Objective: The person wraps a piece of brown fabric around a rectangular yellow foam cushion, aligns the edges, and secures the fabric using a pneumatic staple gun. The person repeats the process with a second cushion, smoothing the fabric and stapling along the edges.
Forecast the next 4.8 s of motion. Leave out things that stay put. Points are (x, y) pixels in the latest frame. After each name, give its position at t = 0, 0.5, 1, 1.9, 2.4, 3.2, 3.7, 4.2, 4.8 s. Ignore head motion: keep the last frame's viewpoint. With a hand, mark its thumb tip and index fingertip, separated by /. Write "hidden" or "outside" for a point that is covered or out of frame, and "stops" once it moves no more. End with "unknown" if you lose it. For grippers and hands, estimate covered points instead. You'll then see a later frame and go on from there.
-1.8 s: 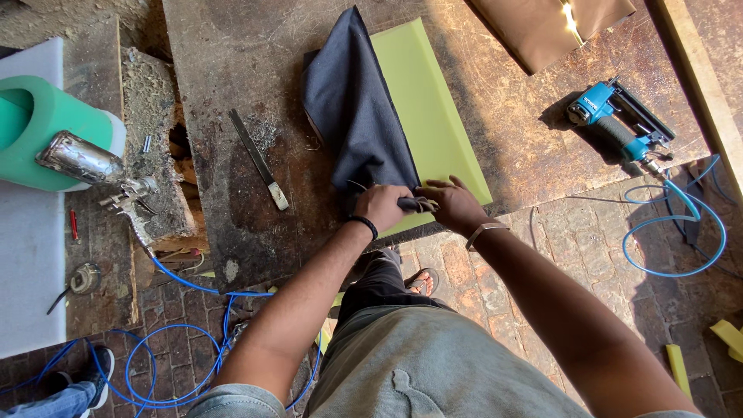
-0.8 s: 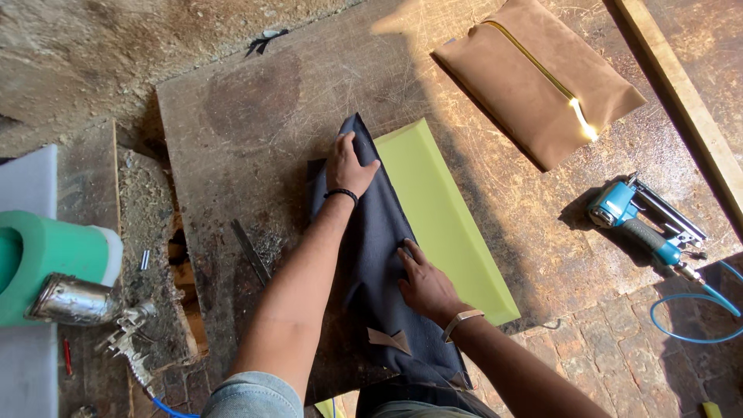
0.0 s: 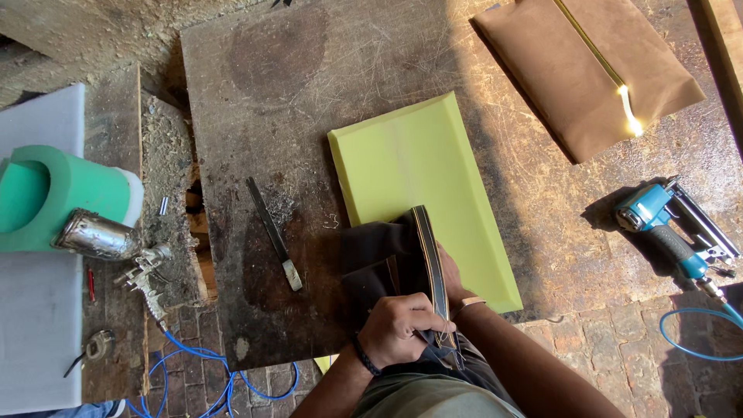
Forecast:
brown fabric with gold stripe and dark backing: (404, 279) (403, 258) (399, 261) (390, 231) (393, 228) (388, 216) (386, 226) (400, 216) (421, 220)
left hand: (438, 333)/(452, 324) (433, 291)/(450, 287) (390, 184)/(404, 190) (390, 112)/(391, 99) (392, 114)/(380, 118) (354, 190)/(324, 176) (396, 284)/(392, 279) (436, 280)/(413, 266) (337, 286)/(337, 278)
right hand: (419, 257)/(420, 246) (415, 253)/(419, 240) (393, 228)/(401, 182) (389, 197)/(398, 148) (381, 173)/(394, 126) (416, 293)/(422, 243) (397, 327)/(394, 286) (443, 329)/(455, 323) (530, 219)/(527, 231)

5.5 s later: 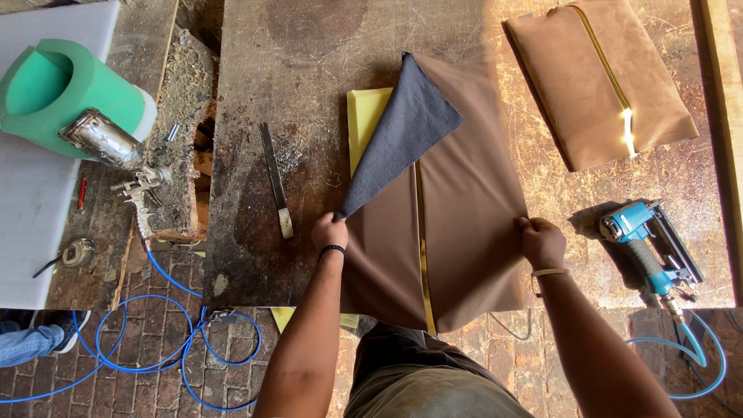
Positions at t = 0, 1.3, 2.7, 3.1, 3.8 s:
left hand: (341, 212)/(336, 212) (378, 169)/(369, 175) (382, 128)/(363, 113) (346, 109)/(342, 117) (347, 117)/(341, 123)
right hand: (519, 220)/(522, 227) (395, 178)/(418, 141) (389, 143)/(416, 106) (388, 141)/(414, 105) (391, 157)/(414, 121)

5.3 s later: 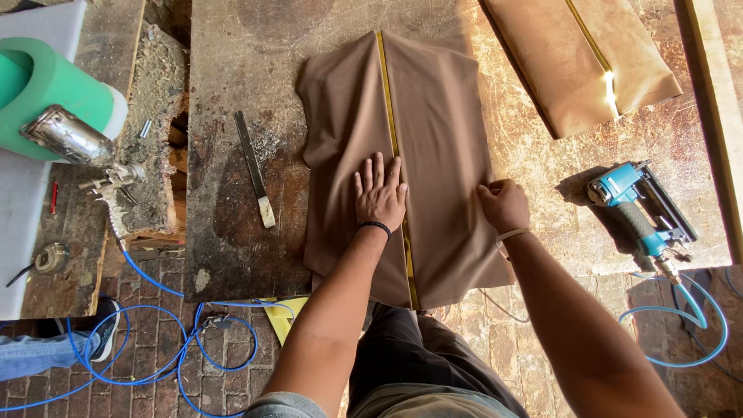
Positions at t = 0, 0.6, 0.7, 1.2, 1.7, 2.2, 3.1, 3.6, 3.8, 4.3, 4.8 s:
brown fabric with gold stripe and dark backing: (398, 168) (398, 172) (398, 172) (399, 166) (399, 169) (404, 181) (407, 181) (406, 179) (406, 165) (409, 165) (410, 173)
left hand: (404, 185)/(394, 158) (402, 187)/(396, 160) (401, 187)/(396, 160) (401, 186)/(396, 160) (452, 263)/(431, 223) (420, 149)/(391, 122) (427, 155)/(397, 122) (413, 81)/(396, 58) (396, 69)/(386, 48) (322, 74)/(315, 86) (330, 148)/(311, 149)
right hand: (481, 188)/(496, 190) (478, 166)/(477, 175) (484, 163)/(483, 174) (493, 184)/(504, 204) (491, 183)/(497, 187) (467, 98)/(469, 108) (480, 106)/(491, 120) (481, 97)/(502, 85) (380, 138)/(391, 102) (369, 110)/(385, 75) (377, 136)/(390, 102)

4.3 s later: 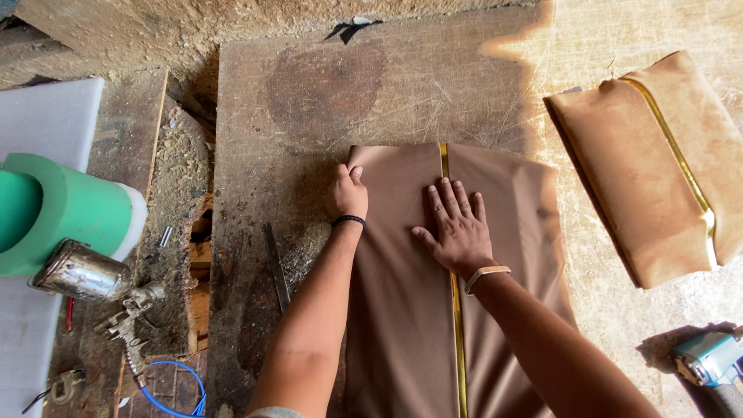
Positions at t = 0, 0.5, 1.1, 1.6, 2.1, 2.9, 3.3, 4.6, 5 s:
brown fabric with gold stripe and dark backing: (455, 284) (456, 295) (451, 292) (448, 283) (448, 285) (451, 293) (455, 281) (454, 308) (416, 330)
left hand: (358, 165)/(349, 174) (365, 253)/(343, 247) (367, 370)/(343, 366) (482, 351)/(484, 318) (490, 367)/(487, 328) (442, 269)/(433, 231) (439, 211)/(422, 171) (395, 331)/(375, 326) (419, 322)/(401, 274)
right hand: (414, 228)/(433, 185) (422, 258)/(437, 218) (479, 415)/(491, 370) (533, 353)/(560, 312) (565, 369)/(583, 353) (451, 266)/(467, 225) (472, 193)/(504, 157) (551, 383)/(538, 357) outside/(456, 389)

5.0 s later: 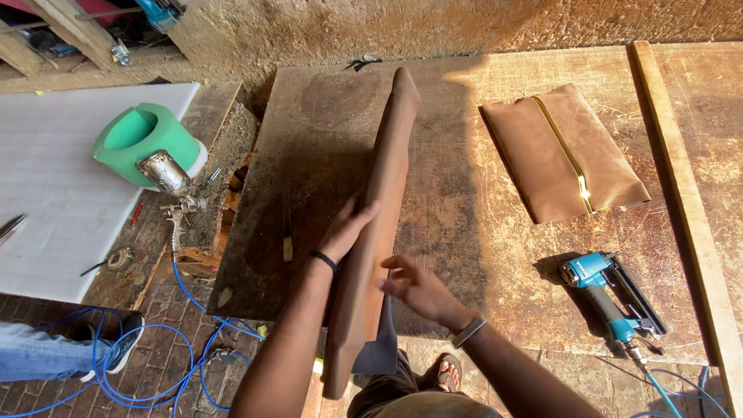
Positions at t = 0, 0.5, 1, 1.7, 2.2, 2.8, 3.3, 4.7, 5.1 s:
brown fabric with gold stripe and dark backing: (371, 226) (361, 226) (370, 209) (371, 207) (351, 226) (342, 228) (352, 223) (385, 191) (375, 188)
yellow foam cushion with board backing: (387, 238) (381, 238) (382, 240) (384, 229) (368, 245) (366, 241) (371, 243) (400, 186) (385, 178)
blue pneumatic staple gun: (609, 294) (591, 288) (438, 253) (438, 253) (452, 249) (450, 198) (423, 123) (446, 225) (446, 225)
left hand: (370, 204)/(368, 195) (379, 200)/(365, 170) (385, 130)/(377, 117) (389, 132)/(380, 105) (375, 138)/(373, 100) (371, 140)/(368, 97) (381, 143)/(369, 101) (361, 206)/(373, 188) (375, 213)/(354, 191)
right hand: (385, 278)/(392, 262) (544, 281)/(585, 271) (407, 107)/(388, 128) (412, 107)/(395, 117) (415, 257)/(433, 240) (438, 194)/(442, 197) (414, 134)/(419, 118) (403, 219)/(390, 226) (389, 218)/(380, 221)

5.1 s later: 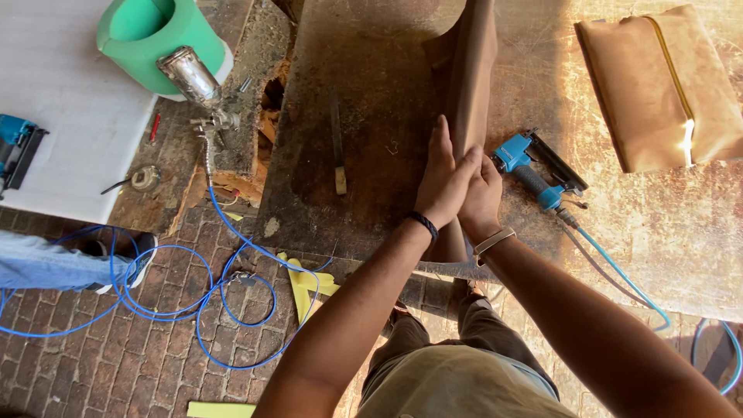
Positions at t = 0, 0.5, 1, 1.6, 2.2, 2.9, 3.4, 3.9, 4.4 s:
brown fabric with gold stripe and dark backing: (467, 116) (440, 101) (447, 95) (472, 95) (480, 113) (462, 120) (422, 128) stops
yellow foam cushion with board backing: (483, 104) (460, 113) (473, 101) (484, 113) (490, 125) (470, 132) (449, 129) stops
blue pneumatic staple gun: (534, 168) (530, 163) (494, 193) (538, 182) (529, 183) (529, 183) (535, 179) (568, 30) outside
left hand: (473, 148)/(440, 118) (424, 199)/(398, 161) (427, 207)/(401, 165) (474, 173)/(443, 122) (503, 25)/(483, 12) (497, 44)/(477, 4) (446, 54)/outside (451, 56)/outside (443, 64)/outside
right hand: (476, 154)/(460, 156) (503, 192)/(530, 159) (492, 215)/(497, 213) (500, 184)/(508, 160) (520, 24)/(500, 37) (504, 22)/(484, 28) (488, 212)/(512, 182) (528, 66)/(529, 65) (510, 46)/(518, 45)

